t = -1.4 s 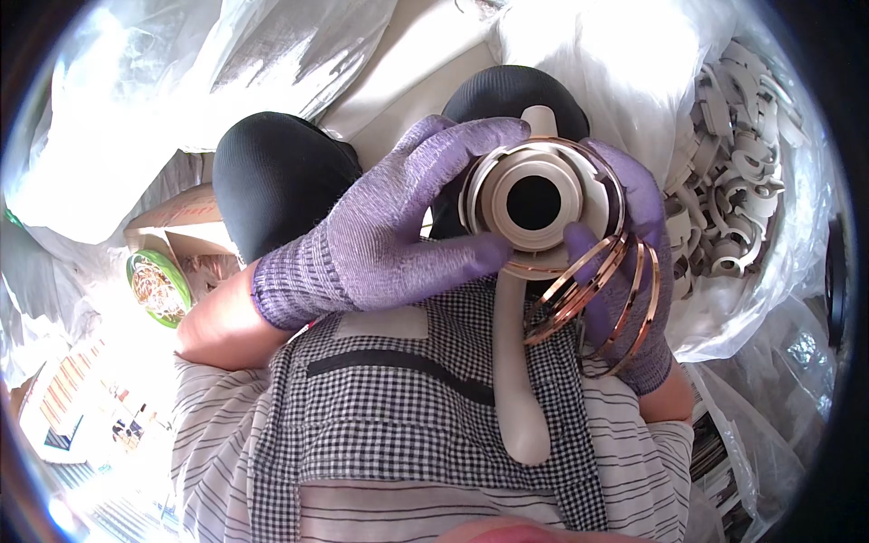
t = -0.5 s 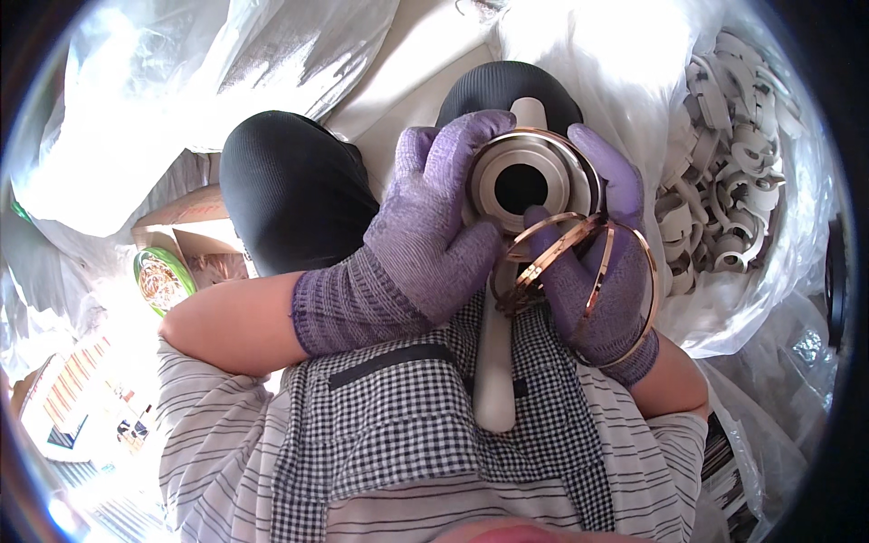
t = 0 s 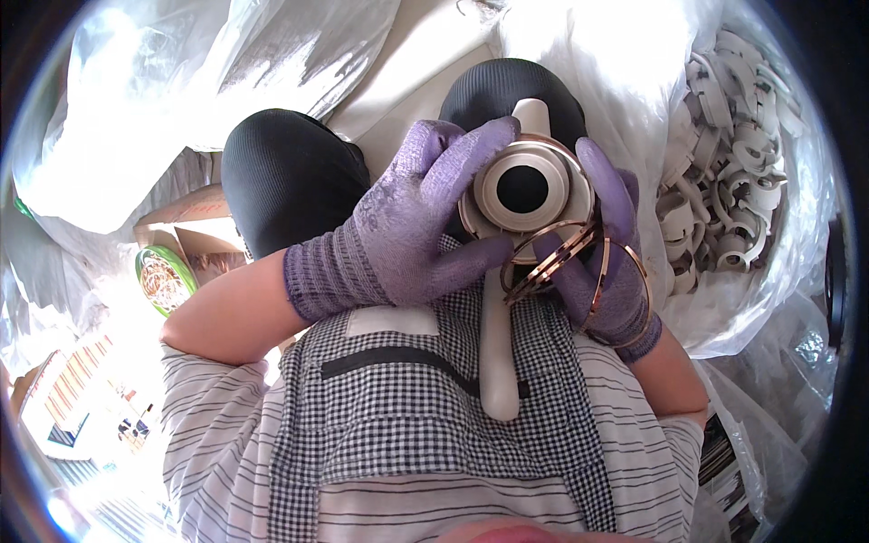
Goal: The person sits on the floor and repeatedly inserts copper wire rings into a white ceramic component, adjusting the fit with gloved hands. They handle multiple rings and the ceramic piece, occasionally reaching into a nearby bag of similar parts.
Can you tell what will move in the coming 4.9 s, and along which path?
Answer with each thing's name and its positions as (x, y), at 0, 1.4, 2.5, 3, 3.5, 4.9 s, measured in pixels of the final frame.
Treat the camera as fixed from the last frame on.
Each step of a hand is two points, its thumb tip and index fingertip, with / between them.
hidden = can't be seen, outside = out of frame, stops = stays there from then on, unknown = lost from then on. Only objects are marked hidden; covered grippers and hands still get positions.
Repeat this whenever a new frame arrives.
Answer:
white pot top with spout and handle: (523, 198) (539, 193) (529, 194) (519, 188) (520, 182) (541, 245)
bunch of copper rings: (577, 271) (631, 265) (622, 244) (595, 242) (593, 239) (665, 332)
copper ring: (527, 200) (543, 190) (530, 188) (520, 184) (520, 176) (553, 285)
left hand: (488, 246)/(503, 122) (513, 254)/(532, 130) (495, 251)/(522, 127) (499, 245)/(517, 118) (495, 235)/(519, 113) (483, 285)/(526, 149)
right hand: (524, 250)/(573, 146) (606, 180)/(604, 154) (579, 179)/(560, 137) (539, 249)/(546, 127) (536, 235)/(551, 118) (634, 274)/(615, 148)

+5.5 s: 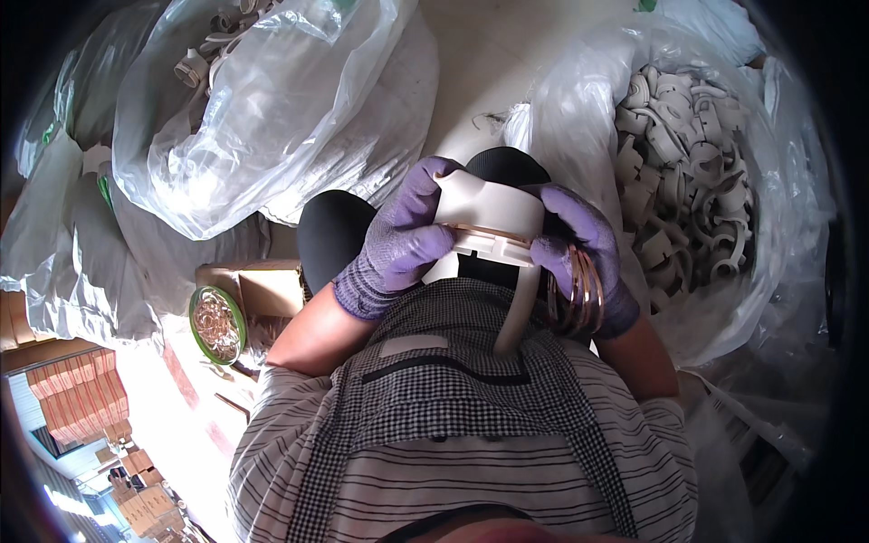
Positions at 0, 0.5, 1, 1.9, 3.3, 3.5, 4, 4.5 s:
white pot top with spout and handle: (489, 217) (481, 235) (485, 200) hidden hidden hidden hidden hidden
white pot top with spout and handle: hidden hidden hidden hidden (535, 222) (536, 227) (515, 210) (515, 210)
bunch of copper rings: (577, 288) (555, 310) (578, 262) (641, 202) (613, 207) (621, 216) (580, 214) (576, 242)
copper ring: (489, 235) (482, 261) (487, 212) hidden hidden hidden hidden hidden
left hand: (444, 239)/(459, 173) (426, 258)/(450, 187) (443, 188)/(458, 155) (403, 150)/(423, 141) (525, 272)/(516, 182) (527, 260)/(526, 183) (511, 293)/(518, 194) (490, 209)/(497, 196)
right hand: (514, 254)/(524, 187) (530, 267)/(519, 184) (526, 230)/(522, 162) (646, 176)/(624, 144) (592, 147)/(565, 131) (604, 164)/(576, 150) (541, 158)/(539, 138) (578, 167)/(559, 137)

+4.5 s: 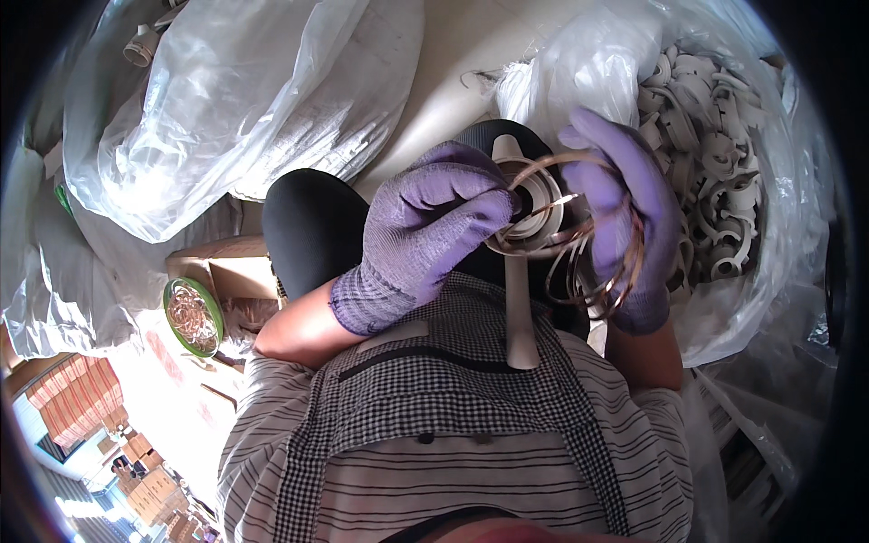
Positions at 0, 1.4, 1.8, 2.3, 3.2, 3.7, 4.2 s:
bunch of copper rings: (597, 265) (632, 251) (621, 259) (607, 271) (625, 303) (627, 307) (600, 303)
copper ring: (557, 204) (190, 308) hidden hidden hidden hidden hidden
copper ring: hidden hidden hidden (567, 217) (544, 245) (555, 249) (527, 260)
left hand: (496, 218)/(505, 199) (171, 315)/(176, 323) (416, 254)/(409, 209) (508, 216)/(519, 191) (511, 218)/(514, 192) (519, 225)/(533, 175) (447, 198)/(473, 142)
right hand: (613, 173)/(587, 125) (602, 174)/(575, 171) (595, 171)/(564, 148) (613, 187)/(595, 138) (590, 230)/(585, 174) (593, 212)/(571, 186) (567, 231)/(571, 205)

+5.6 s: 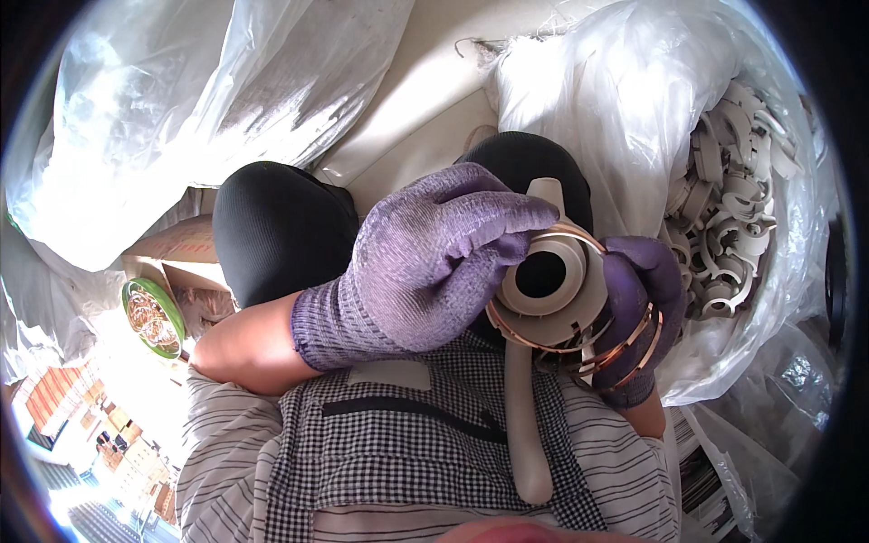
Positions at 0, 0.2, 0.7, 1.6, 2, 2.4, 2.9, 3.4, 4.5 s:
white pot top with spout and handle: (543, 282) (543, 283) (540, 286) (547, 274) (542, 276) (533, 267) (518, 259) (556, 311) hidden
bunch of copper rings: (614, 346) (614, 361) (579, 367) (583, 340) (599, 327) (580, 328) (588, 316) (635, 366) (700, 213)
copper ring: (546, 288) (545, 288) (540, 276) (549, 267) (544, 270) (534, 260) (519, 250) (555, 304) hidden
left hand: (517, 249)/(544, 214) (512, 255)/(543, 216) (486, 303)/(539, 223) (519, 318)/(547, 213) (520, 320)/(555, 212) (526, 301)/(549, 214) (533, 298)/(540, 238) (519, 343)/(570, 249) (184, 58)/outside
right hand: (590, 274)/(600, 245) (582, 289)/(600, 245) (529, 349)/(593, 242) (528, 328)/(579, 209) (538, 310)/(561, 210) (525, 306)/(569, 187) (569, 235)/(557, 191) (624, 279)/(603, 212) (706, 202)/(719, 182)

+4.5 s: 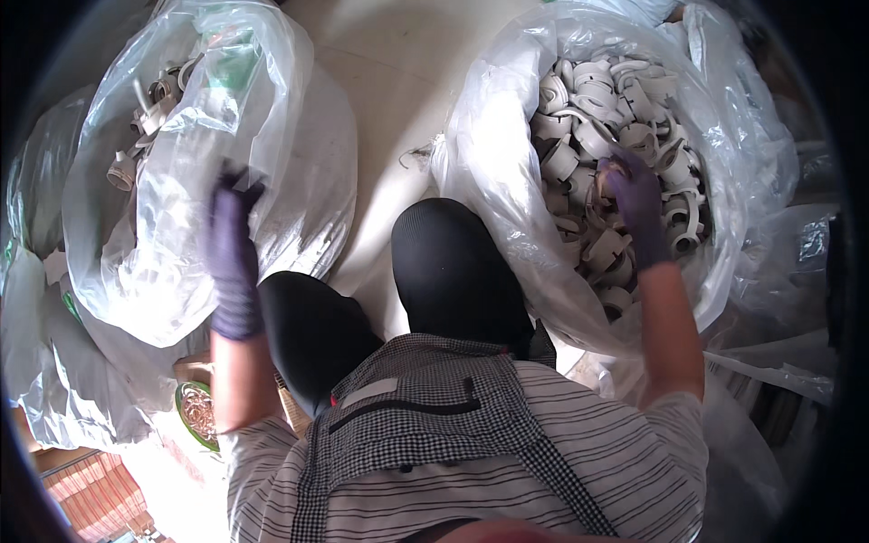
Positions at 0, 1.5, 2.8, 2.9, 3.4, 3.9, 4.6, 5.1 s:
white pot top with spout and handle: hidden (452, 253) (444, 277) stops
bunch of copper rings: (607, 183) (498, 212) (519, 285) (575, 260) (621, 282) (574, 335) (554, 350) (540, 358)
copper ring: hidden hidden (461, 257) (454, 260) (446, 264) (449, 265) (463, 268) (469, 286)
left hand: (231, 197)/(232, 163) (453, 317)/(403, 241) (407, 280)/(416, 268) (396, 279)/(409, 269) (389, 294)/(402, 270) (396, 302)/(405, 264) (394, 281)/(418, 267) (426, 240)/(455, 241)
right hand: (605, 171)/(608, 149) (442, 199)/(436, 167) (531, 215)/(521, 193) (637, 209)/(629, 207) (616, 195)/(601, 179) (538, 264)/(520, 218) (534, 283)/(535, 261) (502, 309)/(503, 281)

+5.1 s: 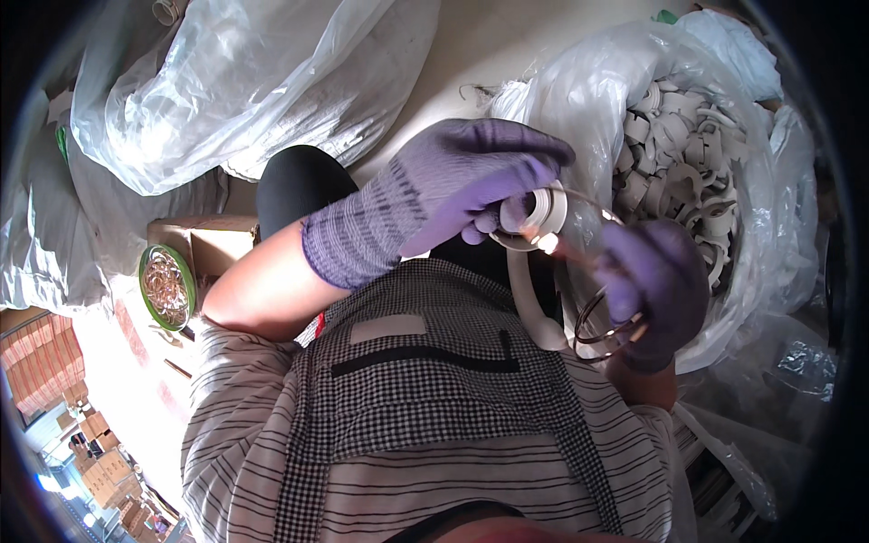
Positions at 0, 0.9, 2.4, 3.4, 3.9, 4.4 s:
bunch of copper rings: (608, 326) (566, 263) (579, 249) (570, 262) (599, 236) (603, 227)
copper ring: (559, 224) (526, 195) (530, 194) (529, 204) (520, 199) (531, 207)
left hand: (540, 156)/(550, 175) (494, 172)/(501, 149) (487, 187)/(509, 148) (504, 263)/(511, 145) (502, 251)/(503, 148) (521, 262)/(525, 147)
right hand: (584, 261)/(603, 233) (548, 207)/(568, 201) (551, 207)/(552, 160) (530, 244)/(550, 167) (541, 196)/(538, 151) (554, 174)/(536, 164)

